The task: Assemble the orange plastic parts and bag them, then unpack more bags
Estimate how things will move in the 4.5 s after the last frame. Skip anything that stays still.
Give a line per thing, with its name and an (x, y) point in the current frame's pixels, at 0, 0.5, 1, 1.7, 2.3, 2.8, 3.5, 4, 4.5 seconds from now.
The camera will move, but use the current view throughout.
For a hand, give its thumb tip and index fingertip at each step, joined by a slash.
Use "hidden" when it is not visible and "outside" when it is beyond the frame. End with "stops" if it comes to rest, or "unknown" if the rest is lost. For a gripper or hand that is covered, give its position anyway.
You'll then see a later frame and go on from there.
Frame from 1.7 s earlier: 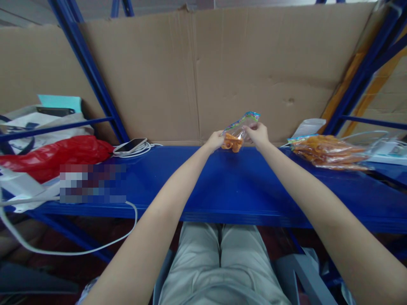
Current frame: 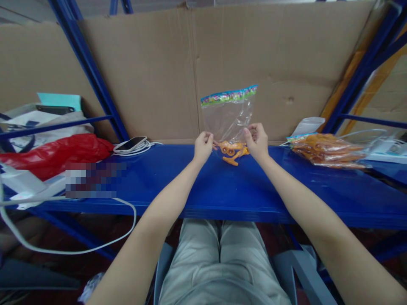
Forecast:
clear plastic bag with colorful header: (229, 115) (189, 116) (197, 113) (218, 144) (228, 150) (227, 149) (238, 142) (236, 139) (229, 150)
left hand: (214, 133)/(212, 136) (189, 136)/(190, 133) (192, 134)/(193, 133) (201, 131)/(208, 130) (217, 152)/(218, 139) (211, 150)/(212, 136) (223, 150)/(220, 150) (219, 148)/(216, 147) (218, 142)/(219, 148)
right hand: (242, 127)/(244, 131) (224, 163)/(222, 159) (236, 157)/(231, 158) (240, 142)/(239, 150) (236, 138)/(237, 142) (243, 142)/(244, 143) (258, 130)/(253, 137) (257, 132)/(254, 137) (247, 141)/(246, 141)

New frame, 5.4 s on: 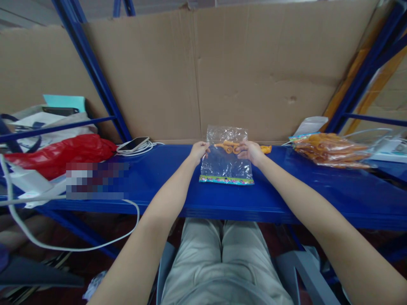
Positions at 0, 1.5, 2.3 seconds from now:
clear plastic bag with colorful header: (226, 156) (224, 153) (228, 131)
left hand: (207, 144)/(207, 145) (210, 143)/(203, 127) (232, 162)/(242, 138)
right hand: (242, 140)/(240, 143) (237, 146)/(236, 146) (249, 126)/(244, 125)

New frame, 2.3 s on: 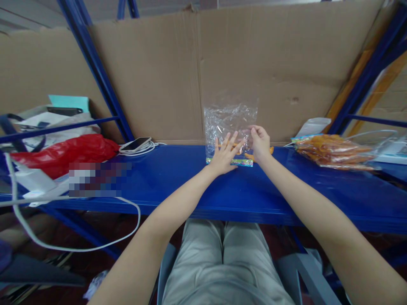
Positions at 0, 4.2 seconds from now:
clear plastic bag with colorful header: (230, 131) (163, 144)
left hand: (234, 163)/(245, 139) (177, 128)/(179, 126)
right hand: (251, 126)/(246, 125) (262, 136)/(263, 127)

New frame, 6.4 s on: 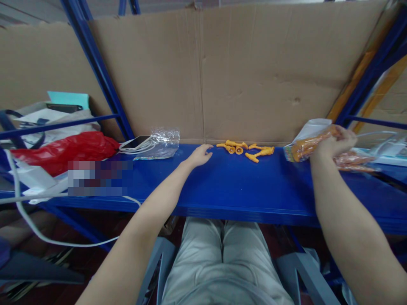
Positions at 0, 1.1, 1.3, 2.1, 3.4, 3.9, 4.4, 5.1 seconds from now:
clear plastic bag with colorful header: (315, 144) (237, 158) (232, 163) (228, 169) (229, 170) (238, 172) (239, 175) (236, 170)
large bunch of orange plastic parts: (312, 146) (237, 155) (232, 160) (228, 169) (230, 171) (238, 173) (239, 176) (237, 173)
left hand: (211, 153)/(213, 147) (224, 157)/(224, 153) (223, 159)/(221, 152) (219, 158)/(210, 164) (222, 160)/(211, 163) (227, 163)/(227, 164) (250, 161)/(254, 158) (234, 156)/(228, 158)
right hand: (336, 134)/(333, 123) (250, 142)/(250, 138) (239, 147)/(240, 142) (237, 153)/(239, 153) (244, 151)/(246, 155) (244, 153)/(245, 154) (242, 151)/(245, 154) (244, 149)/(246, 153)

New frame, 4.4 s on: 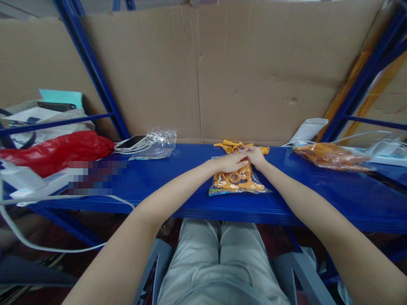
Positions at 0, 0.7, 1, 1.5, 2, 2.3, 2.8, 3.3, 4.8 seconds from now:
clear plastic bag with colorful header: (236, 175) (233, 170) (233, 170) (233, 171) (225, 160) (225, 160) (228, 162) (228, 146) (216, 134)
large bunch of orange plastic parts: (236, 176) (234, 172) (233, 172) (232, 172) (225, 163) (225, 162) (227, 165) (226, 150) (218, 139)
left hand: (247, 161)/(251, 158) (231, 156)/(225, 158) (221, 158)/(218, 157) (213, 164)/(224, 161) (211, 157)/(212, 155) (210, 158)/(216, 153) (211, 166)/(218, 160) (217, 150)/(212, 158) (204, 124)/(203, 123)
right hand: (239, 151)/(242, 154) (241, 148)/(244, 153) (243, 148)/(244, 143) (234, 163)/(237, 163) (238, 160)/(231, 153) (245, 166)/(230, 155) (248, 177)/(234, 156) (237, 152)/(232, 138) (226, 117)/(225, 119)

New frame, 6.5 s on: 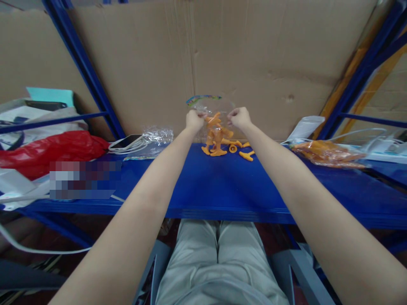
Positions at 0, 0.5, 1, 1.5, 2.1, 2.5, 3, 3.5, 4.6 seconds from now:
clear plastic bag with colorful header: (212, 118) (213, 112) (214, 115) (214, 107) (221, 96) (217, 116) (223, 136) (227, 134) (226, 138)
large bunch of orange plastic parts: (216, 137) (218, 149) stops
left hand: (206, 115)/(207, 114) (205, 107)/(205, 106) (207, 121)/(207, 119) (207, 118)/(207, 112) (208, 107)/(207, 104) (203, 96)/(201, 96) (211, 118)/(211, 114) (209, 120)/(209, 123) (211, 129)/(208, 137)
right hand: (222, 112)/(223, 115) (226, 111)/(224, 114) (226, 110)/(226, 113) (228, 104)/(228, 108) (242, 92)/(235, 99) (244, 99)/(238, 105) (238, 114)/(241, 119) (243, 112)/(243, 124) unknown

